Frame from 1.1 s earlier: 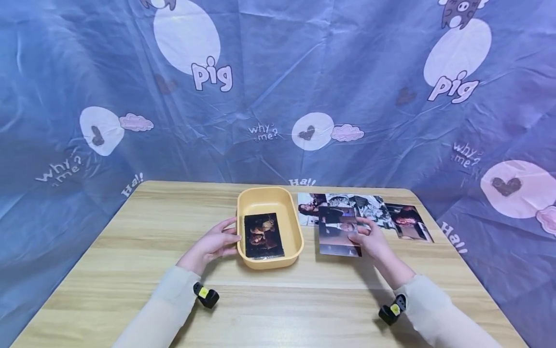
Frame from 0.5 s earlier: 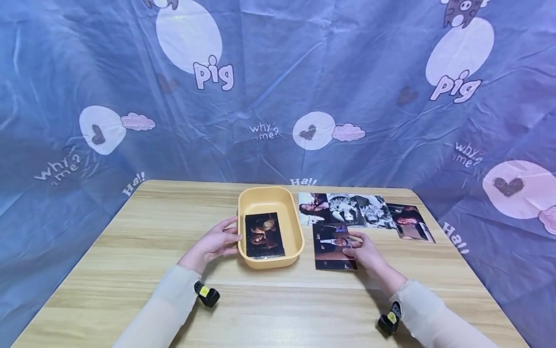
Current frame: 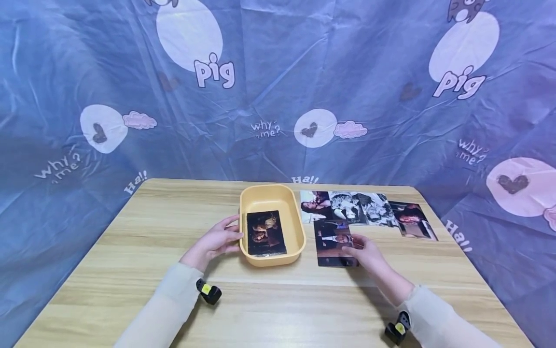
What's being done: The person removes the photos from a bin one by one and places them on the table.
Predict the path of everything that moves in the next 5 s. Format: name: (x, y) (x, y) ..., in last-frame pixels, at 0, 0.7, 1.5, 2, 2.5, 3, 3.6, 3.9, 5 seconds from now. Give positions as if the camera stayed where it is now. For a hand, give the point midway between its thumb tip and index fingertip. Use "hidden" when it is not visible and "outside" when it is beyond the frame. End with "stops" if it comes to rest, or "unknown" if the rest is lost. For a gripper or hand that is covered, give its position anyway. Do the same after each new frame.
right hand: (355, 244) (329, 206) (279, 220) (276, 227) (278, 226) (279, 222) (279, 218) (278, 217) unknown

